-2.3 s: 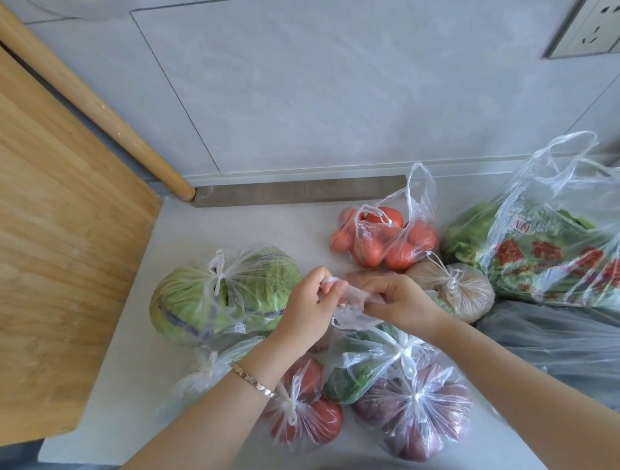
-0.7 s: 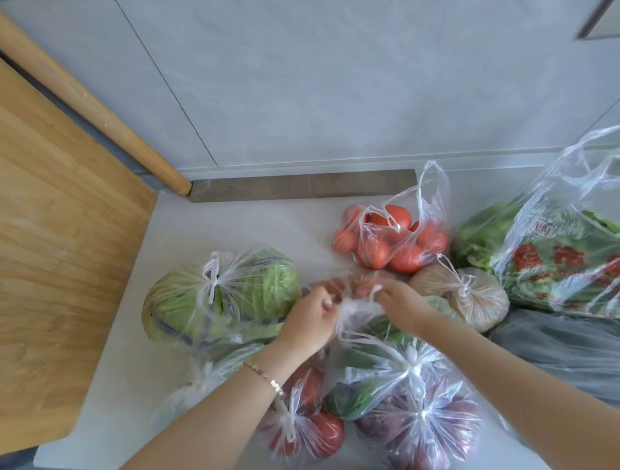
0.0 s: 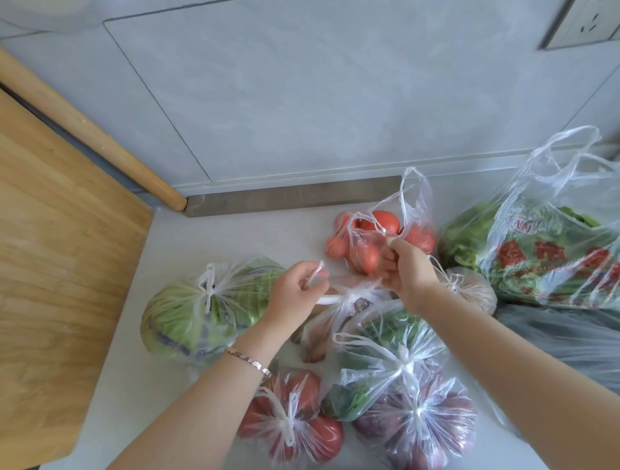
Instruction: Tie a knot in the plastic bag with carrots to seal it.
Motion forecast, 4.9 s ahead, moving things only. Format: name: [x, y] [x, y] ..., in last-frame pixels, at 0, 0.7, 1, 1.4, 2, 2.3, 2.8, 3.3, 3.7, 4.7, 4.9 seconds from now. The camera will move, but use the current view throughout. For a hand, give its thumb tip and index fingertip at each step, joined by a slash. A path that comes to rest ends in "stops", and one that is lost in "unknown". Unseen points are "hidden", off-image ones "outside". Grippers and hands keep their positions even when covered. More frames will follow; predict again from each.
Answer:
plastic bag of carrots: [339, 312] [340, 312] [327, 320] [336, 324] [340, 317] [343, 318] [340, 321] [341, 318] [334, 324] [338, 315] [338, 315]
left hand: [326, 280]/[330, 266] [343, 256]/[348, 253] [348, 239]/[353, 234] [349, 267]/[348, 277] [355, 281]/[356, 287] [348, 280]/[342, 301] [346, 284]/[339, 296] [338, 282]/[338, 290] [339, 296]/[342, 300] [345, 252]/[343, 224] [370, 226]/[372, 206]
right hand: [384, 250]/[392, 260] [349, 276]/[351, 297] [341, 297]/[355, 303] [344, 286]/[348, 302] [357, 275]/[354, 288] [348, 274]/[366, 267] [350, 285]/[343, 283] [349, 293]/[342, 290] [354, 296]/[337, 291] [407, 240]/[407, 230] [394, 206]/[411, 192]

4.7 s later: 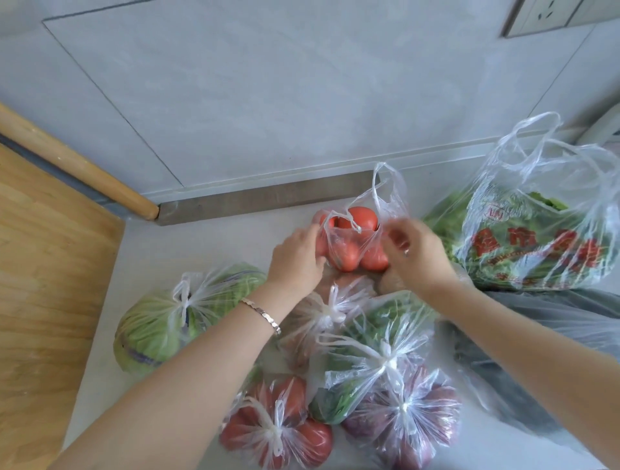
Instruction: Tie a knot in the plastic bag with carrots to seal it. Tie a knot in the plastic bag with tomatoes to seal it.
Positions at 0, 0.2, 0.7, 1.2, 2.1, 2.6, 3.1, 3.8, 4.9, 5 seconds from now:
plastic bag of tomatoes: [361, 238] [364, 235] [345, 229] [315, 246] [312, 245] [315, 247] [309, 247] [312, 246] [308, 248] [307, 248]
left hand: [322, 252]/[319, 223] [346, 224]/[347, 204] [295, 197]/[306, 199] [291, 213]/[300, 193] [312, 218]/[301, 221] [310, 225]/[306, 229] [300, 216]/[299, 215] [258, 217]/[259, 225] [282, 206]/[288, 221] [284, 205]/[287, 220]
right hand: [383, 237]/[382, 226] [368, 203]/[384, 187] [374, 190]/[383, 214] [339, 195]/[326, 189] [313, 205]/[307, 211] [305, 217]/[307, 215] [309, 210]/[305, 215] [358, 219]/[350, 226] [311, 226]/[307, 232] [311, 227]/[305, 234]

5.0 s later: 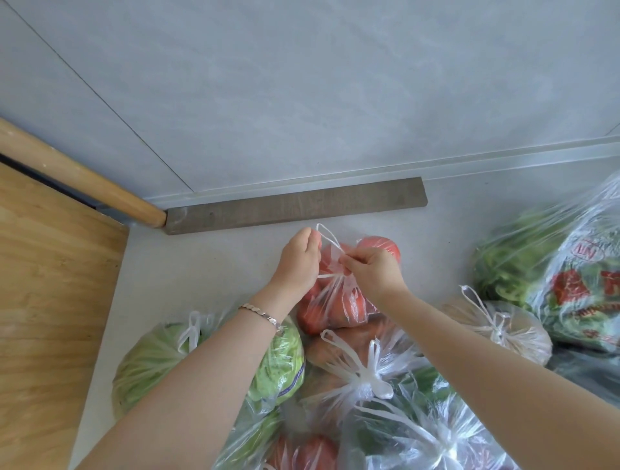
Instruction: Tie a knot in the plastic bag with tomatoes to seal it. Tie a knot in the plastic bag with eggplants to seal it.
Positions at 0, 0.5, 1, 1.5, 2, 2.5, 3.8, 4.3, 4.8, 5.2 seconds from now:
plastic bag of eggplants: [591, 376] [591, 376] [591, 376] [591, 376] [591, 376] [591, 376] [591, 376] [591, 376] [516, 381] [514, 374]
left hand: [314, 230]/[318, 251] [344, 205]/[350, 209] [338, 257]/[336, 256] [349, 260]/[345, 257] [343, 258]/[347, 259] [335, 257]/[336, 256] [405, 295]/[397, 308] outside outside outside
right hand: [345, 257]/[338, 266] [332, 263]/[343, 279] [345, 254]/[343, 261] [349, 251]/[348, 257] [346, 260]/[336, 251] [343, 261]/[339, 258] [421, 301]/[411, 300] outside outside outside

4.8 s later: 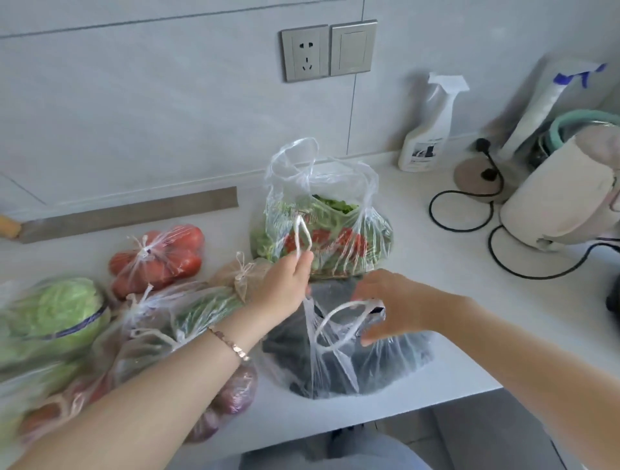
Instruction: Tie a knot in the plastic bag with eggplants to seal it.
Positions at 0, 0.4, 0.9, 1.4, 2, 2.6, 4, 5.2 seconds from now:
left hand: [311, 247]/[311, 281] [280, 241]/[312, 266] [339, 257]/[344, 261] [345, 272]/[344, 276] [330, 257]/[336, 268] [317, 307]/[310, 324] [359, 299]/[343, 299] [357, 277]/[350, 276]
right hand: [360, 339]/[350, 305] [369, 237]/[370, 254] [341, 265]/[338, 285] [346, 258]/[345, 279] [341, 270]/[335, 276] [402, 308]/[399, 342] [360, 259]/[361, 283] [337, 298]/[336, 317]

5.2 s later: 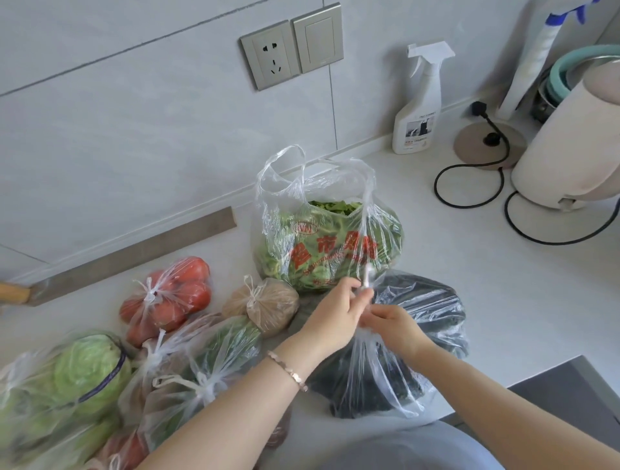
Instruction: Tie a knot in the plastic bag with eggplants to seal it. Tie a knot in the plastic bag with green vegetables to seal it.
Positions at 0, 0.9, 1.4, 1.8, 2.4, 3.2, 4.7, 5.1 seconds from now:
plastic bag of eggplants: [383, 349] [377, 349] [375, 349] [376, 351] [377, 349] [376, 348] [371, 320] [371, 320]
left hand: [372, 287]/[364, 284] [355, 312]/[360, 325] [359, 315]/[357, 322] [358, 322]/[364, 324] [353, 314]/[362, 320] [351, 319]/[358, 330] [282, 170]/[278, 176] [207, 161]/[208, 162]
right hand: [356, 311]/[359, 331] [361, 320]/[354, 305] [365, 324]/[357, 323] [370, 343]/[366, 342] [367, 331]/[353, 324] [364, 333]/[350, 327] [360, 190]/[366, 199] [380, 151]/[374, 164]

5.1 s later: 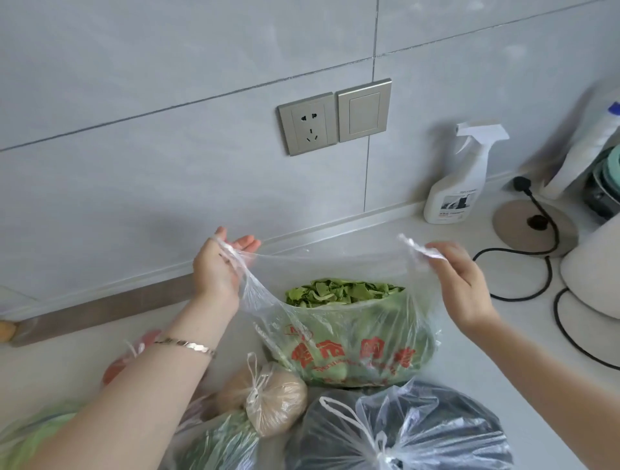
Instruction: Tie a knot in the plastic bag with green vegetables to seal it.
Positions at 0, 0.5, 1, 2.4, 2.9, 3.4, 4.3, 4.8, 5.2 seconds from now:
red-printed plastic bag of leafy greens: [347, 328] [344, 345] [348, 348] [356, 340] [353, 341] [351, 327] stops
left hand: [224, 235]/[225, 230] [229, 244]/[243, 246] [253, 265]/[256, 236] [352, 295]/[332, 310] [345, 275]/[337, 288] [333, 314]/[316, 279] [305, 260]/[316, 260] [364, 297]/[365, 286] [347, 278]/[350, 284]
right hand: [426, 253]/[415, 263] [399, 273]/[404, 264] [419, 248]/[419, 282] [351, 287]/[354, 277] [344, 278]/[343, 290] [355, 316]/[365, 320] [389, 263]/[377, 261] [354, 263]/[354, 279] [349, 312]/[342, 297]

